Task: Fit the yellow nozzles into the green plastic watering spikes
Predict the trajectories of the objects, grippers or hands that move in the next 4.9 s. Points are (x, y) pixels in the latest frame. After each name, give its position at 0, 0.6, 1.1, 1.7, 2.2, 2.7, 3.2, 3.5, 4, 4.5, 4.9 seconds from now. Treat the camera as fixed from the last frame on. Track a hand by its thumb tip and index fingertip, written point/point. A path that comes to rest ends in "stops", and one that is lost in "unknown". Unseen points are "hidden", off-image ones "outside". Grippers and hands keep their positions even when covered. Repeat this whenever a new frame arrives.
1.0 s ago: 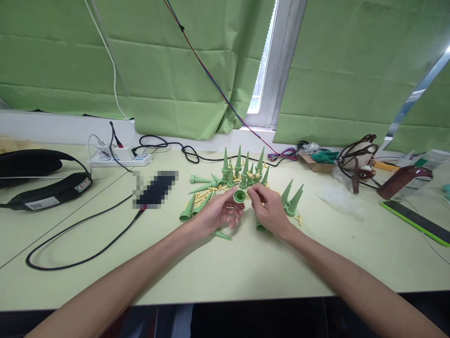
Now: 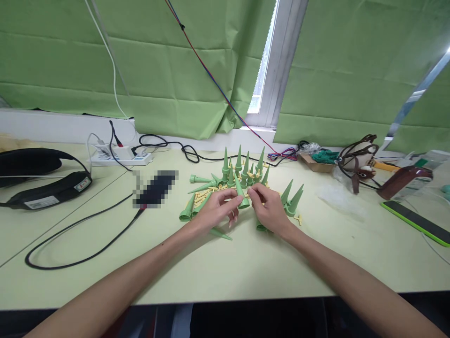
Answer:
green plastic watering spike: (240, 194) (241, 193) (242, 197) (243, 203) (240, 201) (241, 196) (242, 197) (243, 201) (244, 204) (242, 197) (239, 198)
left hand: (245, 198)/(239, 206) (247, 203)/(242, 203) (243, 205)/(246, 200) (237, 204)/(247, 198) (233, 201)/(246, 195) (236, 201)/(239, 185) (240, 188)/(239, 206) (243, 193)/(241, 208) (246, 199)/(238, 209) (248, 202)/(240, 198) (240, 201)/(242, 198)

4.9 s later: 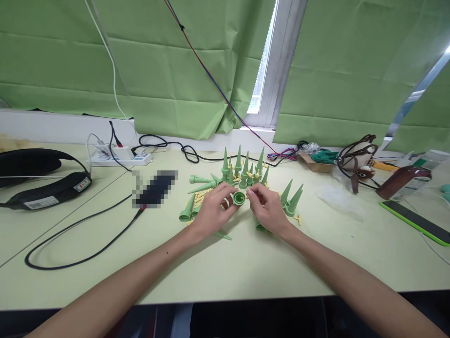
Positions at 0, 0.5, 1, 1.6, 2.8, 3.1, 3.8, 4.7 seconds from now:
left hand: (240, 201)/(241, 198) (231, 203)/(241, 201) (238, 188)/(235, 198) (241, 193)/(240, 203) (245, 203)/(243, 204) (240, 204)/(246, 200) (241, 191)/(240, 203) (245, 199)/(239, 212)

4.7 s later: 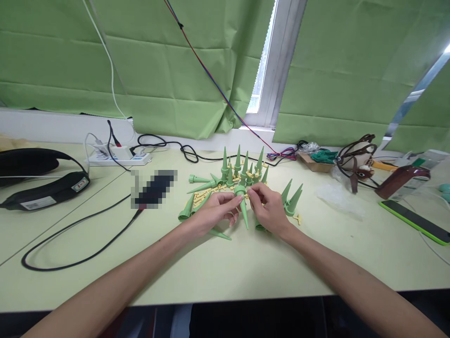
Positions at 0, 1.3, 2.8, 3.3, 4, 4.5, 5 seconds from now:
green plastic watering spike: (243, 204) (239, 201) (240, 200) (239, 195) (240, 198) (242, 192) (242, 199)
left hand: (244, 199)/(239, 212) (235, 200)/(240, 202) (242, 196)/(236, 204) (245, 200)/(238, 207) (239, 203)/(244, 199) (243, 197)/(238, 195) (242, 192)/(241, 209)

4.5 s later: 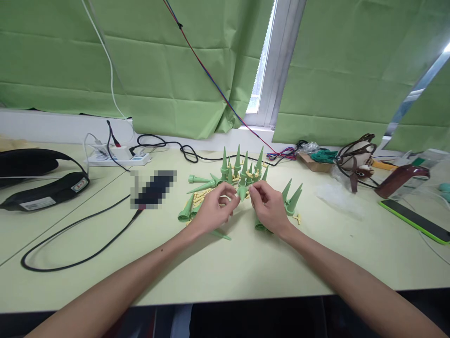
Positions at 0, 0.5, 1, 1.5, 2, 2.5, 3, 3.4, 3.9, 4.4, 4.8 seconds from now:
green plastic watering spike: (242, 192) (241, 199) (243, 205) (240, 197) (238, 199) (240, 199) (238, 197) (238, 196) (240, 198) (238, 196) (235, 196)
left hand: (243, 197)/(237, 195) (242, 192)/(240, 209) (247, 202)/(238, 206) (246, 203)/(238, 194) (236, 203)/(240, 197) (241, 189)/(242, 204) (241, 194)/(239, 203) (242, 195)/(239, 203) (239, 202)/(246, 198) (239, 196)/(243, 196) (237, 193)/(242, 193)
right hand: (251, 189)/(251, 197) (249, 191)/(249, 199) (248, 192)/(248, 199) (247, 192)/(248, 200) (247, 193)/(248, 201) (248, 191)/(247, 198) (246, 193)/(245, 201) (246, 194)/(247, 201) (246, 192)/(247, 201) (244, 192)/(247, 200) (242, 198)/(247, 203)

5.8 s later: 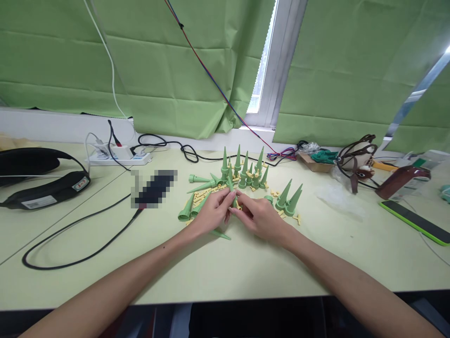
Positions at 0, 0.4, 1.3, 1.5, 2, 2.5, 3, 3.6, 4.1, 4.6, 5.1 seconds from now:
green plastic watering spike: (233, 195) (234, 195) (230, 206) (227, 218) stops
left hand: (238, 192)/(232, 206) (238, 193)/(232, 206) (237, 195)/(234, 192) (235, 198)/(234, 189) (235, 201)/(234, 210) (230, 205)/(226, 215) (234, 199)/(235, 207) (235, 200)/(237, 205) (235, 200)/(237, 205) (234, 199)/(236, 205) (234, 191)/(236, 195)
right hand: (234, 211)/(237, 211) (233, 212)/(236, 211) (247, 191)/(251, 204) (247, 189)/(254, 203) (247, 189)/(252, 200) (249, 194)/(244, 192) (250, 198)/(242, 192) (248, 200)/(241, 202) (249, 202)/(242, 206) (248, 201)/(241, 205) (242, 200)/(233, 200)

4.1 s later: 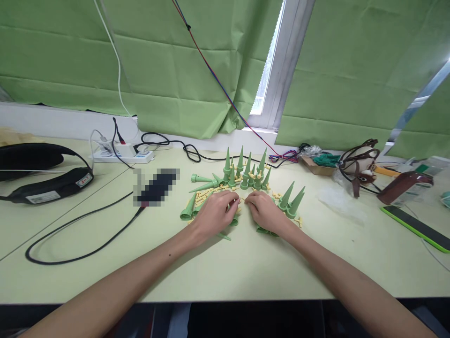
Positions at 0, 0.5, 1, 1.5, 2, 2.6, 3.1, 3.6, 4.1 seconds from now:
small yellow nozzle: (244, 200) (244, 199) (238, 195) (238, 193) (241, 196) (239, 194) (239, 193) (244, 193) (244, 193)
left hand: (237, 200)/(239, 206) (237, 199)/(238, 206) (237, 192)/(238, 195) (237, 190)/(234, 201) (242, 192)/(237, 204) (240, 190)/(234, 202) (238, 188)/(233, 200) (243, 200)/(234, 211) (248, 214)/(234, 219)
right hand: (251, 203)/(243, 207) (250, 201)/(243, 205) (245, 201)/(236, 200) (246, 198)/(240, 195) (244, 198)/(240, 198) (246, 198)/(241, 198) (246, 197)/(242, 197) stops

